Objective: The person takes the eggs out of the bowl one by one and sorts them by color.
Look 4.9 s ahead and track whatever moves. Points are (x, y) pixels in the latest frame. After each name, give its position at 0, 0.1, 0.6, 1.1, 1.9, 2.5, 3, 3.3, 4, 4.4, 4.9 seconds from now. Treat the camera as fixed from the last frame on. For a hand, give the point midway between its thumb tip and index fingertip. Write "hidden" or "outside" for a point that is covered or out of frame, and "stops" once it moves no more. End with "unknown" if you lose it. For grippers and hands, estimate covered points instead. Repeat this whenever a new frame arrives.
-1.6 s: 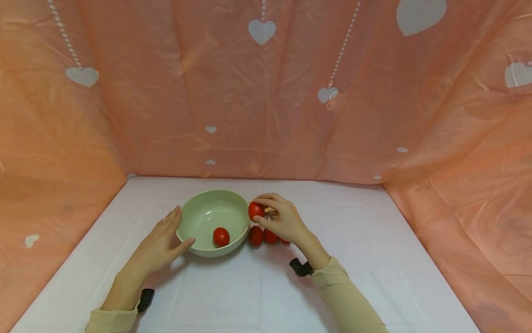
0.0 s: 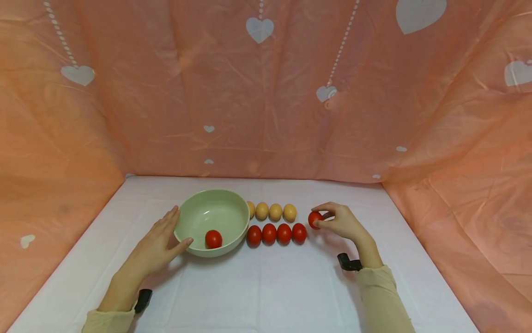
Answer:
red egg: (315, 219) (316, 222) (315, 231) stops
right hand: (311, 217) (311, 220) (308, 229) (308, 229) (308, 227) (303, 213) (283, 212) (269, 215) (234, 221) (219, 226) (209, 233)

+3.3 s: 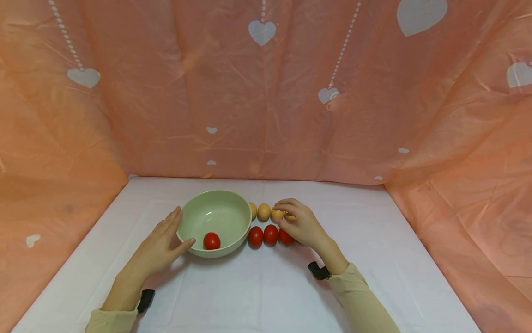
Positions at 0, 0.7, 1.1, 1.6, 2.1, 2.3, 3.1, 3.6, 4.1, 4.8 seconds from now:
red egg: (211, 241) (211, 241) (211, 241) (211, 241) (212, 238) (213, 238) (213, 232) (215, 228) (225, 220) (260, 211)
right hand: (271, 216) (236, 221) (221, 227) (211, 234) (207, 238) (207, 240) (206, 234) (210, 229) (220, 222) (253, 212)

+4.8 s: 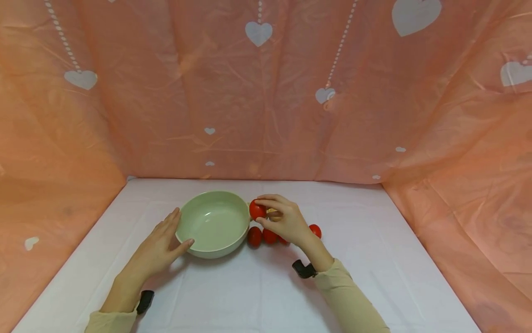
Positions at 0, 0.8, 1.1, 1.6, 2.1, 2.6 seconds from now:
red egg: (258, 210) (291, 211) (301, 212) (320, 214) (330, 225) hidden
right hand: (252, 212) (287, 213) (297, 213) (315, 214) (325, 224) unknown

